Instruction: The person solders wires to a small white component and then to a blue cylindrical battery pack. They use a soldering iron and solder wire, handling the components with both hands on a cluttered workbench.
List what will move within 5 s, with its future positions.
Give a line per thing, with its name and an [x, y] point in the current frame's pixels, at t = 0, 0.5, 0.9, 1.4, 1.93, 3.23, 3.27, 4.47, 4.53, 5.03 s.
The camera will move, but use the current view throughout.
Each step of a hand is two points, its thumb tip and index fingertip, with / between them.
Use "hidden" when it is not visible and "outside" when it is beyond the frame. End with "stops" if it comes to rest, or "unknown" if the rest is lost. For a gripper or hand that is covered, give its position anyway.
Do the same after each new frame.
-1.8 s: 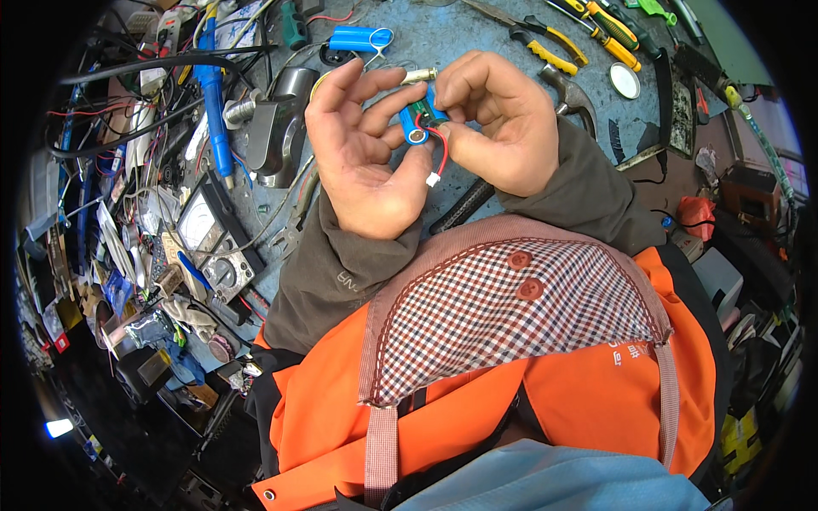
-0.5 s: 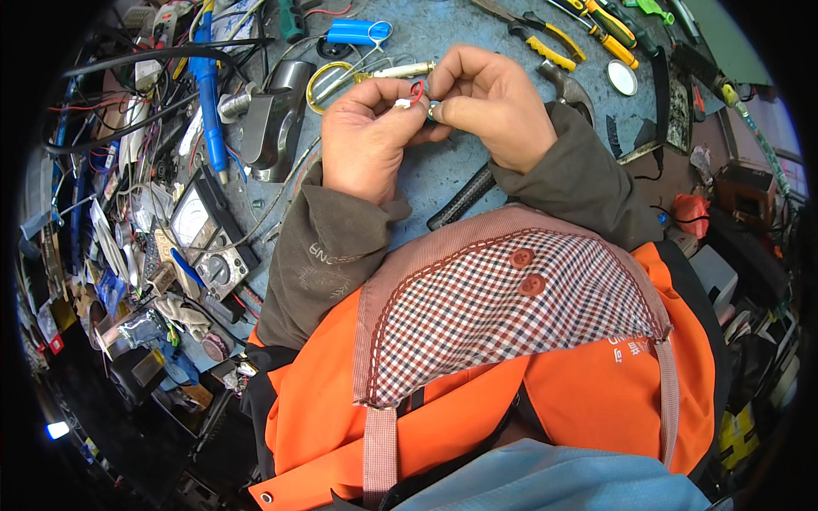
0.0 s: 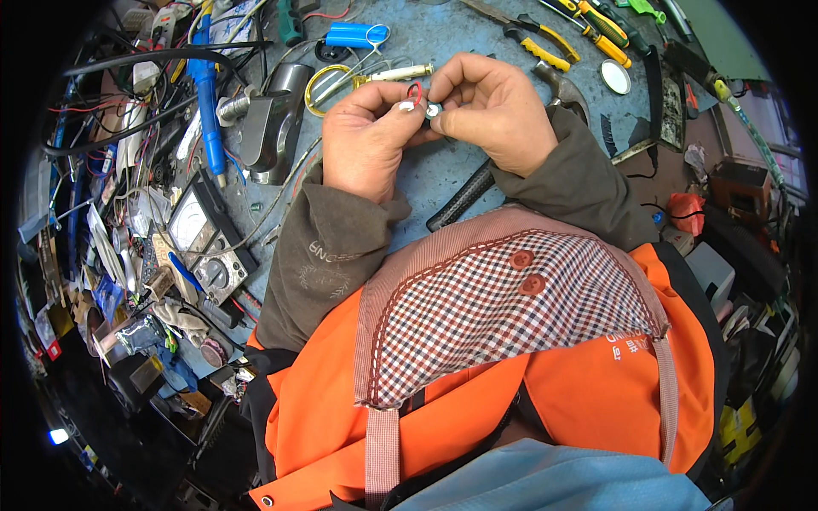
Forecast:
blue battery pack with red wire and white connector: [427, 110] [430, 112] [416, 111] [407, 116] [409, 116] [433, 117] stops
soldering iron with clear handle and yellow collar: [730, 101] [730, 101] [763, 150] [731, 174] [727, 153] [546, 90] stops
left hand: [419, 97]/[423, 93] [417, 102]/[421, 99] [401, 96]/[407, 93] [386, 102]/[393, 96] [387, 104]/[394, 98] [423, 104]/[427, 99] stops
right hand: [435, 121]/[429, 98] [636, 89]/[643, 58] [756, 111]/[749, 99] [735, 158]/[737, 168] [728, 139]/[723, 142] [578, 70]/[577, 80] [578, 70]/[577, 79] [568, 66]/[572, 71] stops

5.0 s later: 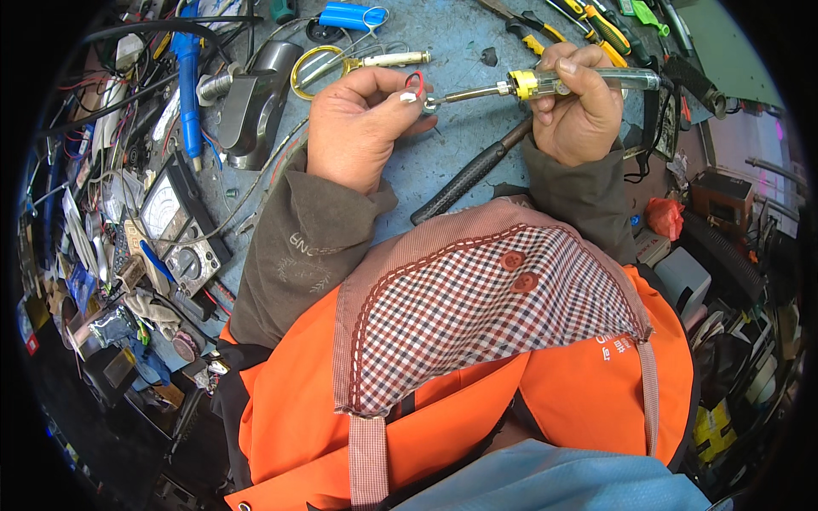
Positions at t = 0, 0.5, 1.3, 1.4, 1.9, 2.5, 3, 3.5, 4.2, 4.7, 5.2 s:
blue battery pack with red wire and white connector: [425, 105] [425, 105] [426, 105] [426, 105] [425, 106] [425, 105] [424, 104] [425, 103] [425, 103] [422, 104] [404, 103]
soldering iron with clear handle and yellow collar: [547, 83] [546, 83] [547, 84] [547, 84] [550, 87] [552, 90] [549, 89] [551, 89] [550, 89] [579, 99] [747, 178]
right hand: [568, 66]/[573, 73] [570, 66]/[572, 72] [569, 65]/[573, 73] [569, 65]/[573, 73] [571, 70]/[577, 77] [578, 73]/[581, 79] [572, 71]/[576, 78] [571, 73]/[576, 79] [573, 71]/[576, 79] [611, 86]/[609, 92] [762, 181]/[760, 191]

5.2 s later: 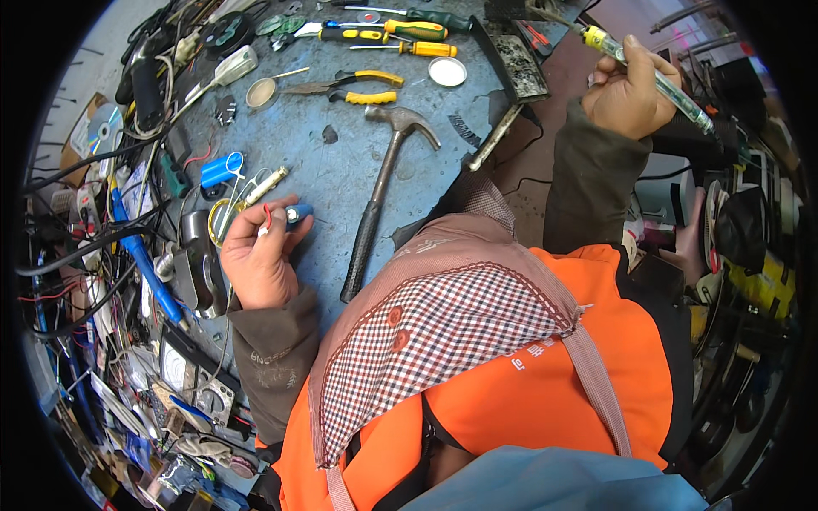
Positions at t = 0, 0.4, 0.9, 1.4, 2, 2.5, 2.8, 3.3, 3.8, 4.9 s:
soldering iron with clear handle and yellow collar: [615, 51] [569, 12] [553, 16] stops
left hand: [275, 209]/[279, 204] [287, 203]/[289, 197] [284, 204]/[287, 198] [294, 228]/[281, 197] [302, 216]/[281, 193] [311, 211]/[284, 193] [312, 211]/[282, 192] [302, 217]/[281, 193] [304, 217]/[282, 192] [297, 209]/[282, 183]
right hand: [631, 39]/[639, 50] outside/[571, 5] [338, 193]/[323, 162] [307, 209]/[288, 195] [305, 201]/[284, 186] [305, 211]/[281, 187] [309, 212]/[282, 188] [310, 211]/[285, 186] [311, 208]/[288, 188] [607, 13]/[602, 11]

